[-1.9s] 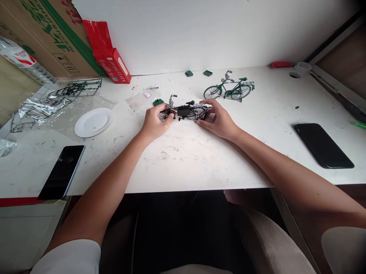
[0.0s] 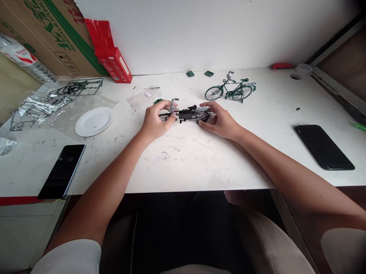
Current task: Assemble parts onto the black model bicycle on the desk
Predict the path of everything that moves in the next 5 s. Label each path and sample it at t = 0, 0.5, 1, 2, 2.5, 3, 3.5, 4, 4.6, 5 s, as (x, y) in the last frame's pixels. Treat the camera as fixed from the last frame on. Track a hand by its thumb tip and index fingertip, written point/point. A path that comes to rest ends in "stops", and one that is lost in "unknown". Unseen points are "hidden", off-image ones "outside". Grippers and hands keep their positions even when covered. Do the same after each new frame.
green model bicycle: (230, 90) (230, 90) (230, 90) (230, 90) (230, 90) (241, 77) (272, 40) (180, 118) (176, 118) (179, 121)
green miniature frame bag: (158, 100) (158, 100) (158, 100) (158, 100) (154, 107) (151, 108) (144, 93) (131, 76) (149, 116) (162, 119)
left hand: (174, 117)/(178, 108) (176, 113)/(175, 107) (167, 110)/(172, 104) (150, 98)/(166, 102) (152, 110)/(157, 102) (155, 112)/(153, 106) (149, 97)/(145, 93) (142, 77)/(138, 77) (168, 131)/(167, 116) (176, 134)/(176, 119)
right hand: (199, 125)/(200, 107) (199, 124)/(201, 108) (196, 125)/(201, 107) (231, 87)/(232, 86) (238, 92)/(250, 77) unknown

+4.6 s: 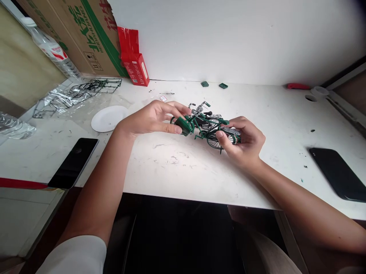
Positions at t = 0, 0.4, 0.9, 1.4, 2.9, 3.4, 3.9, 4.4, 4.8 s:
green model bicycle: (207, 129) (207, 132) (213, 128) (215, 128) (208, 130) (160, 100) (155, 104) (160, 108) (163, 109)
green miniature frame bag: (184, 125) (192, 128) (203, 123) (203, 119) (201, 126) (166, 97) (162, 100) (167, 104) (169, 106)
green miniature kickstand: hidden hidden hidden hidden hidden (181, 115) (180, 113) (195, 117) (212, 106)
left hand: (184, 138)/(184, 123) (192, 141)/(193, 127) (204, 129)/(201, 118) (204, 128)/(194, 108) (207, 133)/(197, 122) (171, 100)/(163, 95) (166, 103)/(159, 98) (170, 108)/(164, 103) (171, 113)/(167, 103)
right hand: (216, 134)/(223, 130) (215, 136)/(222, 134) (218, 131)/(225, 129) (218, 131)/(224, 129) (216, 130)/(218, 125) (206, 119)/(204, 116) (187, 114)/(188, 117) (200, 118)/(203, 118) (215, 111)/(221, 111)

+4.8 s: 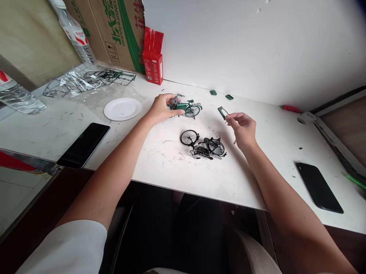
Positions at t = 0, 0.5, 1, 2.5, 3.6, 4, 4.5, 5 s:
green model bicycle: (183, 107) (184, 107) (184, 107) (205, 104) (209, 110) (206, 111) (202, 111) (200, 112)
green miniature frame bag: (181, 107) hidden hidden (192, 106) (196, 110) (193, 110) (190, 111) (190, 111)
green miniature kickstand: (222, 113) (222, 113) (230, 118) hidden hidden (223, 118) (218, 121) (217, 123)
left hand: (183, 113)/(180, 104) (186, 98)/(185, 85) (202, 113)/(214, 98) (215, 107)/(209, 104) (215, 108)/(215, 105) (211, 110)/(210, 105) (209, 110)/(209, 104) (206, 111)/(208, 106)
right hand: (223, 118)/(227, 119) (223, 117)/(227, 119) (236, 113)/(235, 117) (227, 115)/(221, 114) (226, 116)/(229, 112) (222, 118)/(218, 120) (218, 120)/(216, 123) (215, 122)/(215, 125)

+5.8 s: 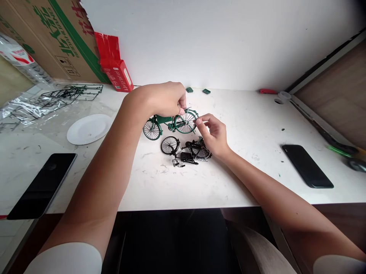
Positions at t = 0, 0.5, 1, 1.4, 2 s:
green model bicycle: (170, 123) (168, 124) (167, 124) (168, 123) (156, 110)
green miniature frame bag: (165, 119) (163, 121) (161, 120) (161, 120) (146, 109)
green miniature kickstand: (194, 129) (192, 128) (192, 129) (192, 128) (180, 111)
left hand: (182, 117)/(184, 111) (180, 118)/(182, 113) (181, 118)/(181, 111) (180, 116)/(179, 109) (173, 101)/(162, 98)
right hand: (196, 120)/(196, 125) (191, 126)/(194, 129) (192, 125)/(194, 129) (195, 121)/(194, 127) (193, 130)/(201, 134)

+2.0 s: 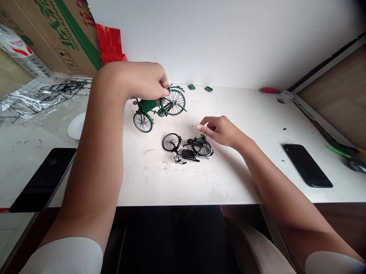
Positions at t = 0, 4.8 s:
green model bicycle: (158, 106) (173, 123)
green miniature frame bag: (149, 105) (169, 123)
green miniature kickstand: (182, 107) (201, 126)
left hand: (176, 97)/(164, 95) (185, 119)/(183, 112)
right hand: (196, 127)/(203, 132) (197, 118)/(197, 121)

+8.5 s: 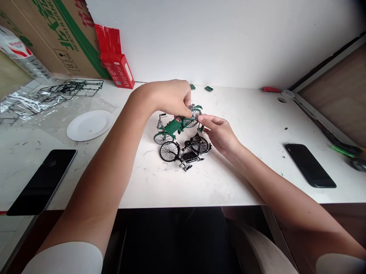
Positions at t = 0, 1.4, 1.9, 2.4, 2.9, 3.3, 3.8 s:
green miniature kickstand: (201, 128) (206, 126) (207, 127) (206, 123) stops
left hand: (187, 119)/(185, 116) (208, 113)/(198, 114) (204, 114)/(202, 115) (203, 112)/(199, 111) (204, 110)/(199, 108) (201, 110)/(198, 106) (200, 110)/(195, 105)
right hand: (198, 118)/(200, 118) (203, 115)/(204, 117) (205, 113)/(207, 119) (206, 111)/(208, 114) (206, 110)/(207, 113) (207, 111)/(207, 117) (206, 111)/(205, 118)

